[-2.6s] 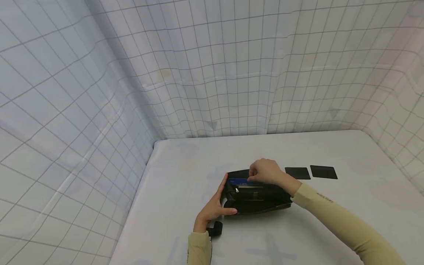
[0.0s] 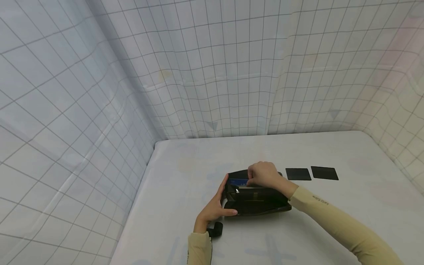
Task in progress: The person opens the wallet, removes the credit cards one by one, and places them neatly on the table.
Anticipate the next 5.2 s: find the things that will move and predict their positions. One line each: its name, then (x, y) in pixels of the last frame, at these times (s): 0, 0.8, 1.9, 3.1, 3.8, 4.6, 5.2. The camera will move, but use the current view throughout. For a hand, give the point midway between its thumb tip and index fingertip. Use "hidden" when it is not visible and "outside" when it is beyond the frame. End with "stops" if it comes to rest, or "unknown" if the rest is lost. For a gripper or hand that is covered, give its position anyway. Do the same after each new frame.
blue VIP card: (242, 183) (242, 181) (242, 180) (242, 177) (245, 173) (266, 158) (292, 164)
right hand: (243, 183) (243, 181) (244, 181) (244, 174) (245, 170) (268, 157) (294, 162)

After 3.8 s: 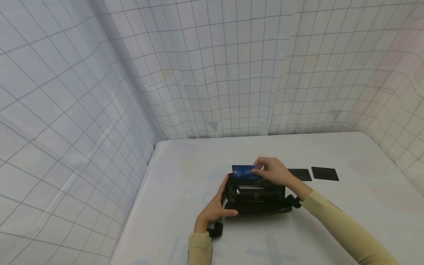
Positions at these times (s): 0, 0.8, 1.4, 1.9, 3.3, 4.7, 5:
blue VIP card: (246, 173) (267, 159) (293, 165) (304, 182) (303, 188) (300, 187) (309, 187)
right hand: (246, 170) (269, 157) (295, 163) (302, 179) (306, 190) (303, 186) (283, 175)

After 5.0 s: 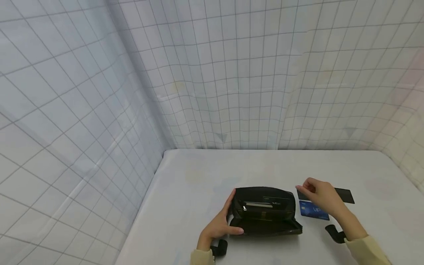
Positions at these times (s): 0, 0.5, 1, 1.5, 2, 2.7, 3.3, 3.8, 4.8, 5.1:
right hand: (294, 191) (271, 198) (273, 197) (273, 197) (274, 200) stops

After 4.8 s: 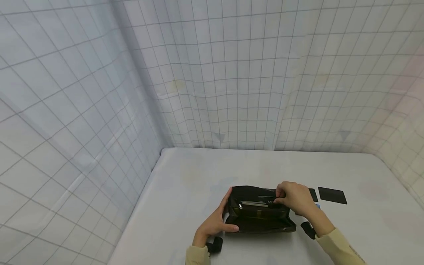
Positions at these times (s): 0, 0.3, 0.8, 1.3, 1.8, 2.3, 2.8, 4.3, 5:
black VIP card: (270, 201) (270, 201) (270, 201) (271, 201) (271, 200) (271, 198) (273, 196) (272, 192) (274, 187)
right hand: (270, 200) (269, 200) (270, 200) (273, 201) (273, 198) (273, 197) (275, 194) (275, 192) (277, 190)

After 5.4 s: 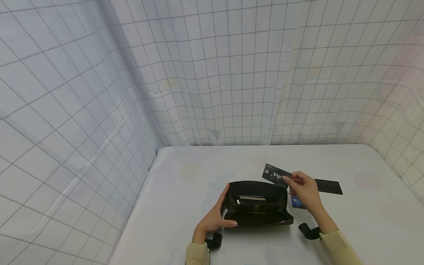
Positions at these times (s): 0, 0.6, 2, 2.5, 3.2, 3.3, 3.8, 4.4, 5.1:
black VIP card: (277, 176) (291, 174) (332, 202) stops
right hand: (279, 179) (293, 176) (334, 199) (336, 201) (336, 203) (336, 203) (336, 203) (336, 204) (324, 192)

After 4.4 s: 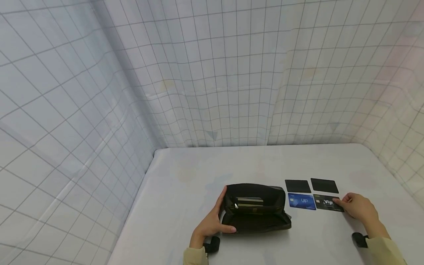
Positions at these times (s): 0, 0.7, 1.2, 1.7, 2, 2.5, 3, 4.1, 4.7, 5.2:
right hand: (332, 202) (320, 191) (266, 191) (251, 202) stops

